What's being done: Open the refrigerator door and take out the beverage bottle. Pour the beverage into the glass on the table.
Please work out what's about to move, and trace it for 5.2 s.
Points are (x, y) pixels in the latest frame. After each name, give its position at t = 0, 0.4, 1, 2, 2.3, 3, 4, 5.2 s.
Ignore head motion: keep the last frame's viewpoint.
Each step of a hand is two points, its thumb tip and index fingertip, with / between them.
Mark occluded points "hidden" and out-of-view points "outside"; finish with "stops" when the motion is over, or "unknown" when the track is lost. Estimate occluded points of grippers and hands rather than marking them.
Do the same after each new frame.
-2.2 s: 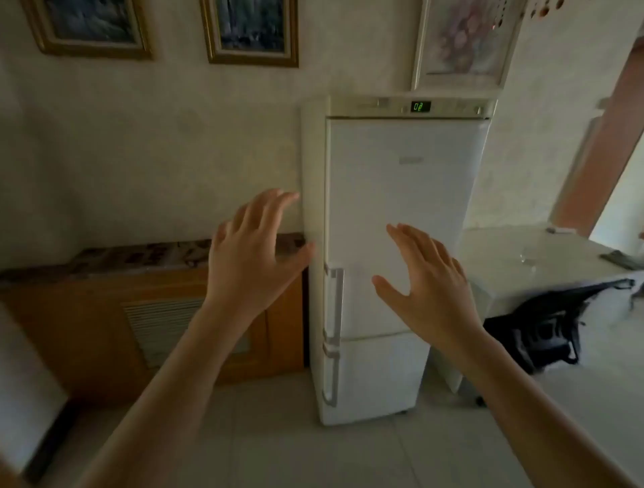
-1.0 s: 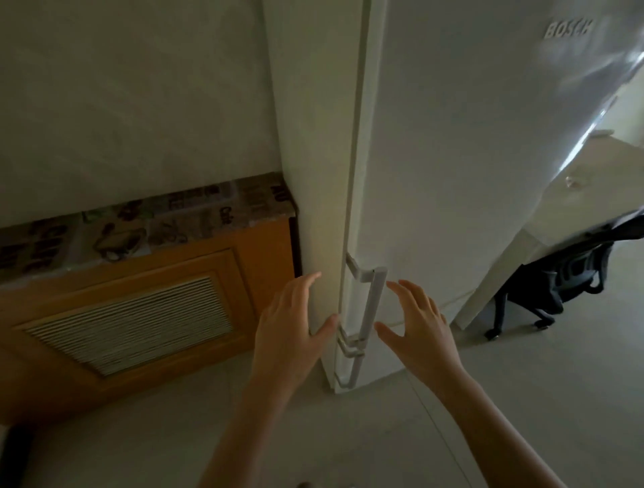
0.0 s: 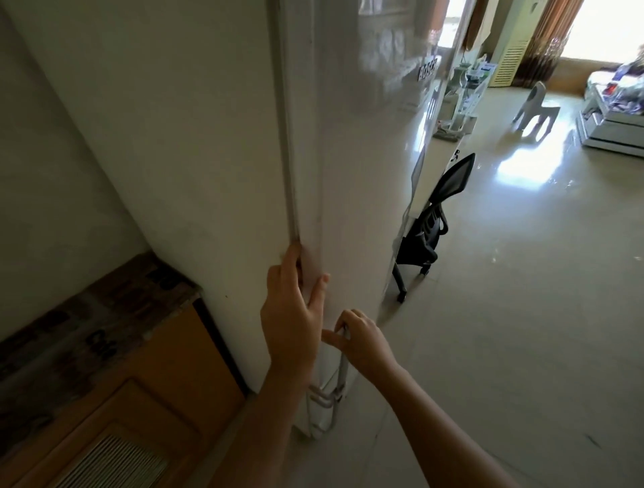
white upper refrigerator door: (362, 201) (392, 202) (458, 206) (498, 191) (491, 190) (380, 300) stops
clear bottle of dark red drink: hidden (366, 226) (366, 226) (545, 240) (551, 220) outside outside outside
white bottle cap: hidden (368, 174) (368, 174) (564, 193) (558, 162) outside outside outside
left hand: (329, 276)/(295, 248) (419, 311)/(387, 275) (576, 334)/(548, 300) (574, 255)/(520, 197) (593, 237)/(538, 174) outside outside outside
right hand: (317, 331)/(335, 330) (385, 362)/(402, 358) (501, 374)/(510, 331) (595, 341)/(604, 315) (595, 341)/(607, 316) outside outside outside

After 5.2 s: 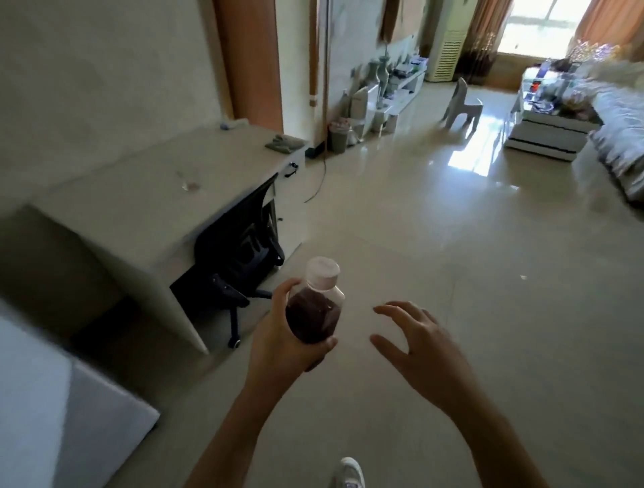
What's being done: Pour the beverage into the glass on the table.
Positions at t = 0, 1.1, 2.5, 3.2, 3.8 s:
clear bottle of dark red drink: (314, 312) (243, 146) (187, 120) (188, 124) (181, 130)
white bottle cap: (322, 272) (239, 122) (176, 87) (177, 83) (177, 80)
left hand: (342, 344)/(306, 281) (263, 158)/(233, 131) (204, 128)/(173, 105) (206, 128)/(175, 114) (200, 138)/(170, 118)
right hand: (369, 338)/(372, 306) (252, 124)/(243, 113) (173, 97)/(171, 101) (174, 98)/(152, 88) (178, 90)/(166, 85)

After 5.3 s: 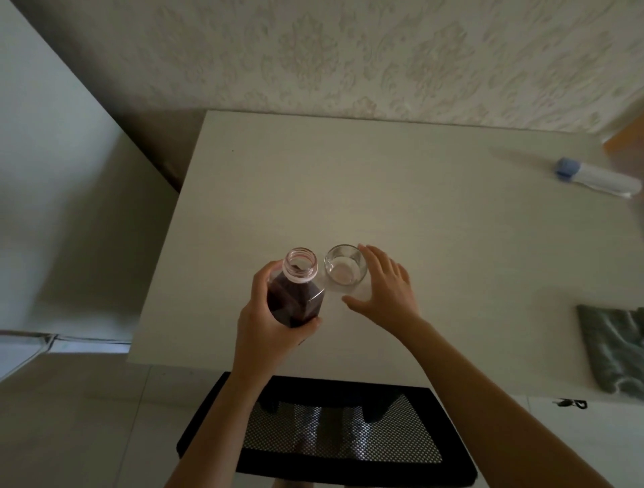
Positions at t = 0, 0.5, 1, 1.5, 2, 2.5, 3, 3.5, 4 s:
clear bottle of dark red drink: (296, 295) (290, 296) (296, 264) (307, 215) (312, 198) (317, 191) (328, 194) (328, 205) (310, 218)
small clear drinking glass: (344, 267) (343, 267) (372, 246) (412, 219) (414, 217) (423, 214) (427, 217) (417, 219) (408, 215)
left hand: (322, 325)/(288, 267) (315, 325)/(280, 269) (319, 302)/(288, 230) (296, 269)/(308, 146) (276, 247)/(324, 117) (279, 232)/(346, 109) (285, 233)/(358, 106) (296, 251)/(348, 112) (321, 268)/(310, 138)
right hand: (341, 298)/(361, 244) (333, 291)/(349, 247) (352, 280)/(379, 212) (373, 267)/(419, 162) (382, 268)/(424, 158) (393, 262)/(435, 150) (398, 261)/(440, 152) (388, 268)/(431, 162) (382, 263)/(426, 163)

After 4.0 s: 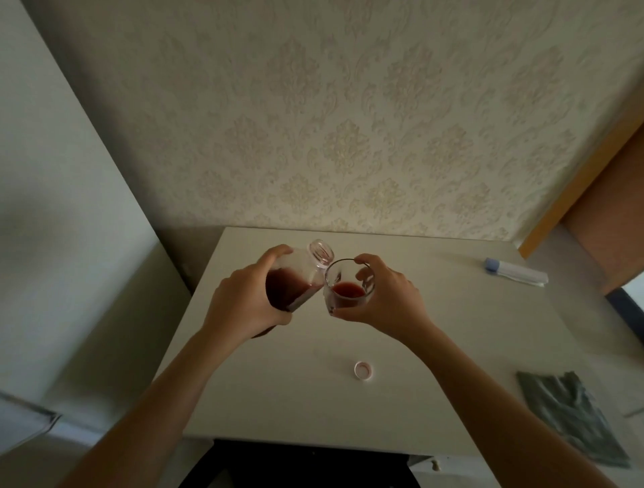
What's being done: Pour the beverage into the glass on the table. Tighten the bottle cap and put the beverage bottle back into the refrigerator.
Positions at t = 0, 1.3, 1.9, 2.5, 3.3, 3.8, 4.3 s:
clear bottle of dark red drink: (290, 285) (269, 340) (281, 340) (297, 344) (317, 302) (337, 288) (341, 292)
white bottle cap: (362, 370) hidden hidden (361, 365) (350, 245) (360, 237) (364, 234)
small clear drinking glass: (348, 286) (331, 338) (331, 343) stops
left hand: (296, 315)/(291, 245) (289, 357)/(259, 318) (299, 358)/(272, 318) (313, 368)/(291, 322) (341, 331)/(310, 270) (364, 322)/(337, 241) (368, 318)/(340, 241)
right hand: (330, 310)/(354, 257) (317, 353)/(340, 323) (328, 368)/(351, 315) (359, 371)/(359, 359) (342, 260)/(347, 246) (366, 254)/(352, 227) (346, 242)/(358, 234)

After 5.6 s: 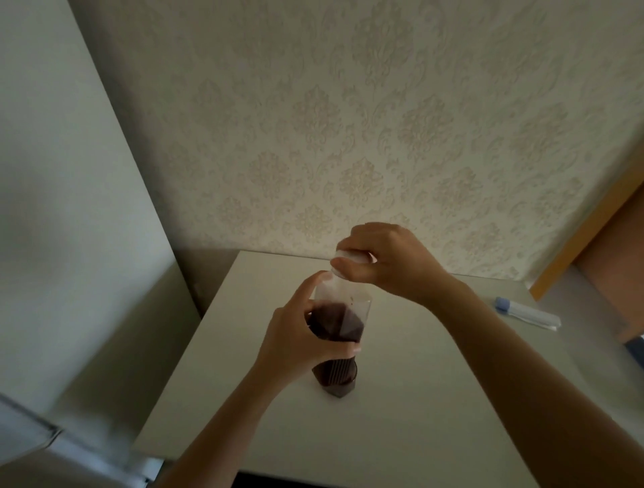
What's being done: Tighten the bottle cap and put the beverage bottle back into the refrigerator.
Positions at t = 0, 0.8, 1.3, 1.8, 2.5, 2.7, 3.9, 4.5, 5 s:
clear bottle of dark red drink: (337, 320) (299, 301) (259, 323) (120, 482) hidden hidden hidden outside outside
white bottle cap: (351, 262) (313, 256) (267, 273) (91, 421) hidden hidden hidden outside outside
left hand: (363, 349)/(333, 272) (317, 319)/(279, 263) (281, 346)/(241, 283) outside/(70, 455) unknown
right hand: (330, 257)/(342, 264) (302, 242)/(331, 269) (281, 304)/(296, 272) outside/(224, 397) unknown

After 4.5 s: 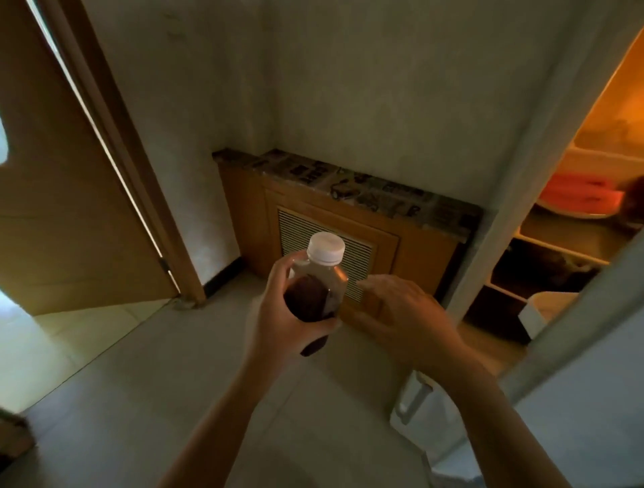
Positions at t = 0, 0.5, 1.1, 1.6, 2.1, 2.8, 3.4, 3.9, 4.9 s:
white upper refrigerator door: (584, 392) (584, 392) (584, 392) (584, 392) (584, 392) (584, 392) outside outside outside
clear bottle of dark red drink: (315, 296) (370, 234) (511, 233) (614, 227) (632, 296) (585, 235) (585, 235) hidden hidden
white bottle cap: (326, 248) (384, 196) (547, 197) outside outside hidden hidden hidden hidden
left hand: (344, 326)/(309, 254) (383, 258)/(374, 202) (488, 250)/(537, 200) (584, 246)/outside (608, 301)/outside (625, 198)/outside outside (578, 172)/(589, 105) (573, 167)/(589, 130)
right hand: (347, 310)/(351, 279) (384, 249)/(400, 228) (449, 275)/(483, 270) (515, 254)/(581, 254) (528, 245)/(622, 246) (551, 280)/outside (486, 352)/(556, 377) (473, 313)/(480, 318) (482, 296)/(483, 299)

